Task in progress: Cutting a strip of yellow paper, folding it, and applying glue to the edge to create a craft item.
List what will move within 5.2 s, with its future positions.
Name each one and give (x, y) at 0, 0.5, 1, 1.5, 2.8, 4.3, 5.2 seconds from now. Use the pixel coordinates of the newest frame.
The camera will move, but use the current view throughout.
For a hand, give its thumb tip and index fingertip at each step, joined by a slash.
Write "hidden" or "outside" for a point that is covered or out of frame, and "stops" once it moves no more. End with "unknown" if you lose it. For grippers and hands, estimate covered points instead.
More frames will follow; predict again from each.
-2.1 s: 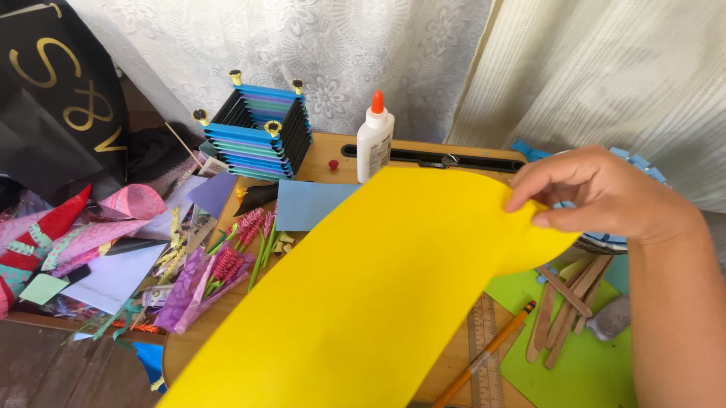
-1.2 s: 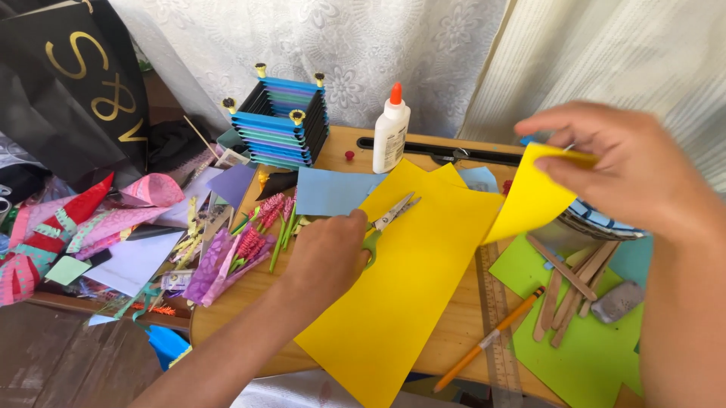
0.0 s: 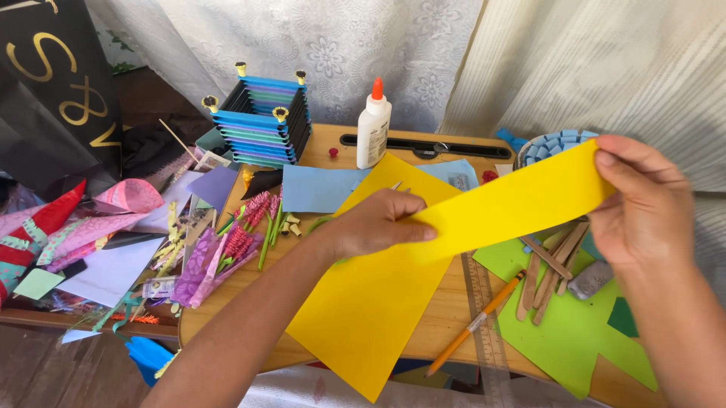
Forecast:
long yellow paper strip: (505, 205) (464, 250) (462, 255) (455, 250) stops
left hand: (431, 234)/(401, 230) (372, 245)/(372, 240) (378, 238)/(394, 232) (371, 243)/(381, 240) (352, 243)/(346, 252) (358, 238)/(356, 232) (355, 236)/(354, 224)
right hand: (596, 159)/(608, 144) (582, 246)/(574, 240) (446, 252)/(435, 241) (419, 269)/(410, 254) (434, 244)/(435, 255) (435, 243)/(428, 251) (438, 243)/(431, 251)

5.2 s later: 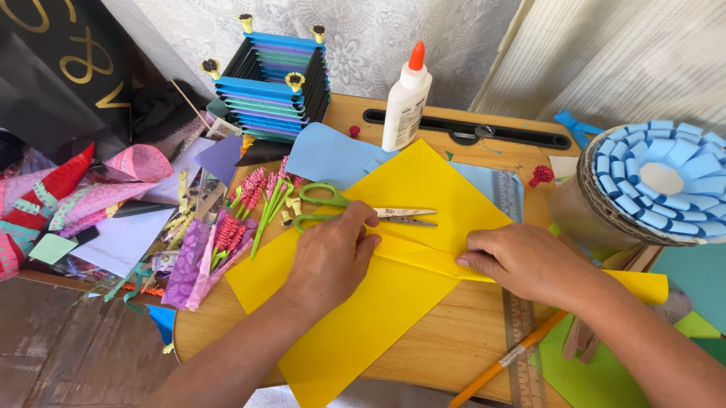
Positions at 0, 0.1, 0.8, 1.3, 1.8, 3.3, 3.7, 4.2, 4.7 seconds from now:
long yellow paper strip: (492, 270) (493, 270) (493, 270) (494, 271) (494, 272) (499, 276) (512, 280) (519, 301) (483, 306)
left hand: (372, 240)/(372, 225) (374, 241)/(374, 228) (375, 240)/(374, 231) (375, 242)/(372, 234) (376, 240)/(373, 235) (373, 238)/(371, 243) (372, 238)/(369, 243) (384, 198)/(349, 145) (414, 178)/(391, 134)
right hand: (471, 256)/(461, 261) (470, 256)/(460, 260) (469, 260)/(463, 265) (469, 260)/(480, 271) (470, 258)/(479, 271) (454, 283)/(467, 260) (417, 260)/(436, 253) (416, 225)/(420, 228) (436, 219)/(439, 231)

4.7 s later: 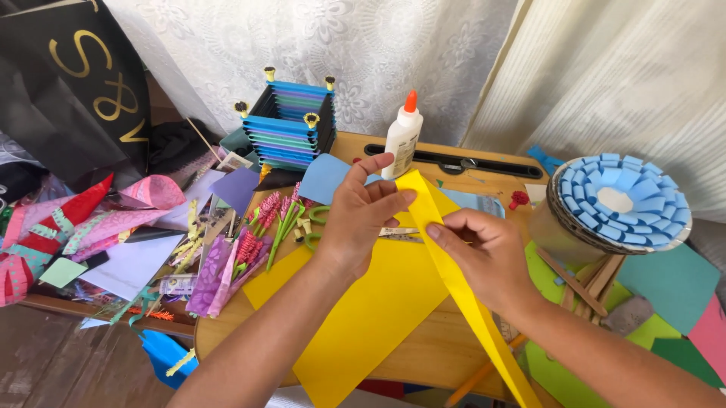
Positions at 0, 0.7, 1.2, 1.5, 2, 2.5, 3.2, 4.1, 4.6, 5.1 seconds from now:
long yellow paper strip: (471, 300) (458, 301) (460, 296) (459, 296) (457, 295) (453, 297) (446, 293) (441, 297) (437, 289) (441, 275)
left hand: (410, 195)/(390, 162) (409, 205)/(392, 165) (419, 210)/(400, 172) (421, 212)/(400, 176) (422, 211)/(418, 214) (411, 201)/(408, 210) (389, 185)/(389, 193) (392, 187)/(391, 195) (405, 194)/(400, 202) (431, 212)/(428, 224)
right hand: (429, 228)/(432, 239) (430, 250)/(443, 263) (429, 226)/(426, 226) (431, 227)/(430, 232) (428, 231)/(423, 236) (422, 245)/(423, 236) (419, 259)/(414, 223) (418, 267)/(402, 214) (421, 255)/(415, 196) (432, 228)/(440, 170)

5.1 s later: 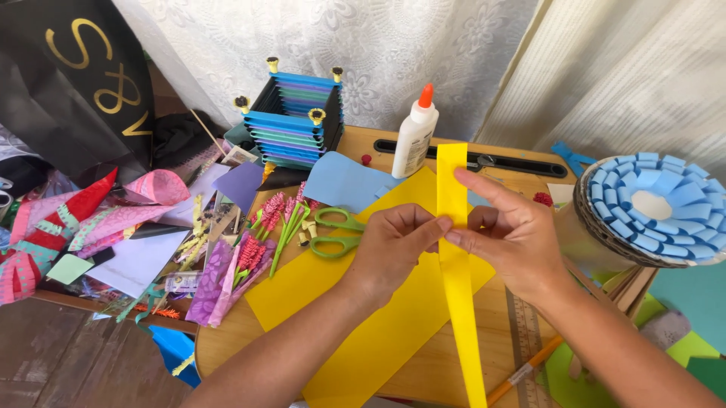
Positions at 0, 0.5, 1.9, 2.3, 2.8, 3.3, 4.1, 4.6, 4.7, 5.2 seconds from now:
long yellow paper strip: (458, 289) (456, 268) (487, 226) (446, 295) (469, 263) (459, 252) (485, 214) (476, 199) stops
left hand: (448, 219)/(444, 231) (462, 242)/(458, 247) (475, 293)/(460, 293) (431, 200)/(426, 220) (464, 250)/(460, 257) (452, 242)/(450, 246) (463, 252)/(461, 259) (456, 243)/(452, 252) (458, 244)/(455, 253) (461, 246)/(460, 253)
right hand: (450, 237)/(459, 173) (464, 205)/(495, 141) (510, 201)/(548, 112) (450, 271)/(446, 178) (484, 224)/(502, 138) (470, 243)/(468, 190) (497, 214)/(512, 142) (471, 235)/(469, 191) stops

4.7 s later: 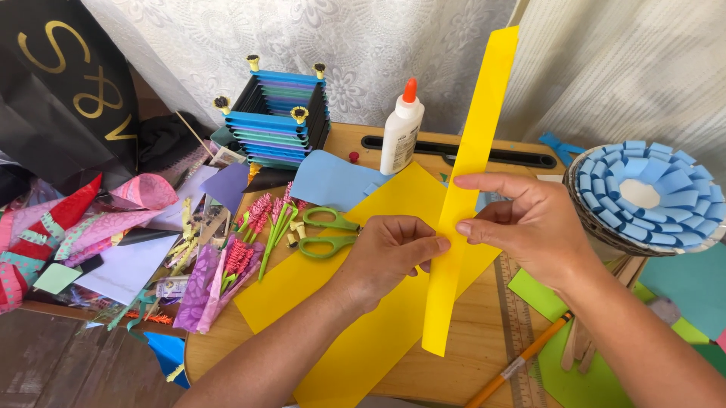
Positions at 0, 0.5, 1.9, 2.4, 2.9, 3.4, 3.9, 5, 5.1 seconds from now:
long yellow paper strip: (463, 195) (465, 191) (503, 127) (504, 125) (480, 126) (563, 171) (565, 135) (601, 150) (589, 152)
left hand: (446, 241)/(443, 250) (448, 243)/(449, 250) (451, 248)/(453, 257) (454, 255)/(450, 257) (446, 246)/(444, 246) (455, 286)/(445, 290) (444, 250)/(432, 261) (418, 232)/(429, 229) (423, 224)/(427, 233)
right hand: (458, 230)/(456, 185) (460, 230)/(458, 184) (468, 222)/(468, 182) (471, 221)/(471, 180) (439, 240)/(439, 210) (591, 135)/(607, 103) (498, 191)/(504, 160) (580, 179)/(577, 106) (567, 170)/(562, 114)

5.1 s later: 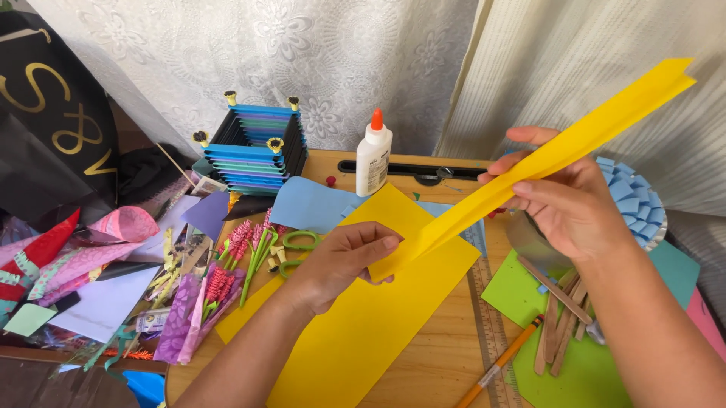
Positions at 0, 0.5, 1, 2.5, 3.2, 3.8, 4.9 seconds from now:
long yellow paper strip: (533, 170) (483, 201) (464, 216) (459, 302) (468, 297) (475, 311) (474, 314)
left hand: (395, 242)/(399, 251) (421, 265)/(411, 248) (409, 260)/(415, 258) (378, 297)/(383, 275) (385, 292)/(384, 270) (363, 293)/(365, 310) (356, 295)/(359, 299)
right hand: (517, 186)/(508, 138) (473, 198)/(474, 162) (463, 203)/(462, 181) (468, 303)/(474, 298) (451, 298)/(460, 295) (483, 308)/(462, 305) (458, 319)/(429, 313)

